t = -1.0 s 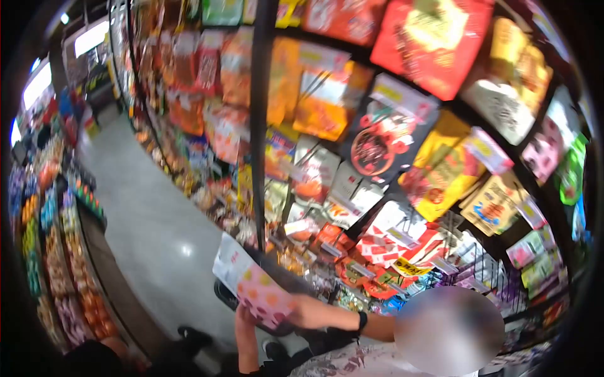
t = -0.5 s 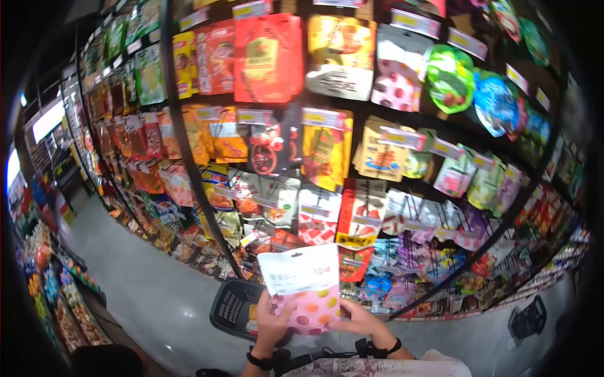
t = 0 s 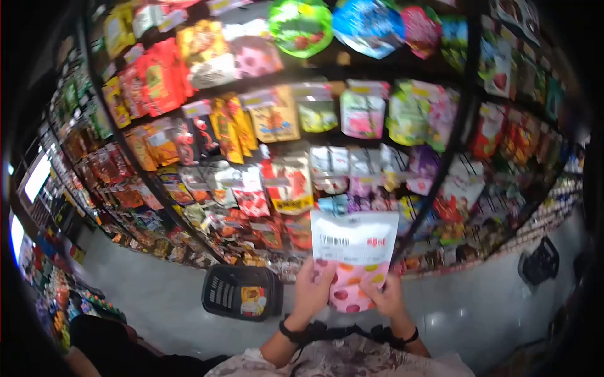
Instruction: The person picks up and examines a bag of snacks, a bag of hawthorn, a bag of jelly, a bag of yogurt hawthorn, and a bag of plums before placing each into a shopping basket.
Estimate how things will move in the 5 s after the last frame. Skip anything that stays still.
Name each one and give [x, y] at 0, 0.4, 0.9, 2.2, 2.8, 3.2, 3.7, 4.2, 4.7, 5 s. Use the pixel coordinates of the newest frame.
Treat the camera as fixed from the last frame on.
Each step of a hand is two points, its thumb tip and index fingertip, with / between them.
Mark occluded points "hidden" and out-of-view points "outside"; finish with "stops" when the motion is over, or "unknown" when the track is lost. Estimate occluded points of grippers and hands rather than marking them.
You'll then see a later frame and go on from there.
pink and white bag of plums: [353, 261] [432, 249] [441, 202] [351, 217] [255, 162] [229, 80] [230, 44] [236, 36] [241, 33] [246, 36]
left hand: [333, 264]/[331, 257] [427, 244]/[425, 241] [424, 202]/[445, 202] [407, 247]/[352, 219] [297, 193]/[248, 162] [252, 112]/[220, 77] [238, 79]/[220, 45] [242, 69]/[228, 34] [245, 68]/[232, 34] [254, 69]/[238, 38]
right hand: [361, 284]/[361, 278] [440, 268]/[438, 270] [452, 232]/[456, 208] [384, 262]/[367, 243] [323, 236]/[310, 216] [305, 208]/[294, 197] [294, 197]/[287, 189] [291, 195]/[284, 188] [294, 196]/[287, 189] [299, 198]/[293, 191]

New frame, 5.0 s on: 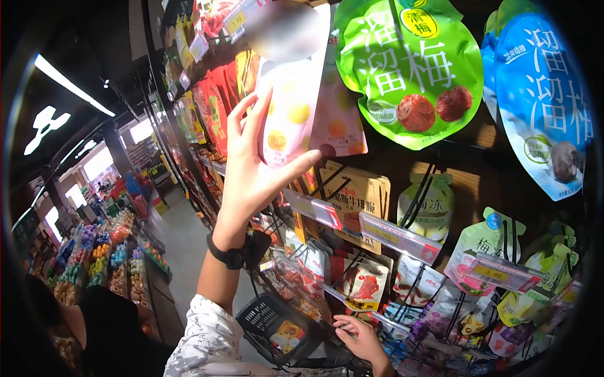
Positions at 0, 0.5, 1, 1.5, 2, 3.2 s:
pink and white bag of plums: [293, 83] [324, 153] hidden hidden hidden hidden
left hand: [304, 156]/[272, 89] [227, 265]/[220, 234] [219, 374]/[223, 368] [195, 373]/[197, 368] [216, 350]/[219, 351] [235, 356]/[240, 358]
right hand: [337, 332]/[338, 319] [343, 344]/[340, 332] [273, 360]/[270, 351] [228, 344]/[227, 338] [251, 322]/[254, 323] [278, 341]/[281, 339]

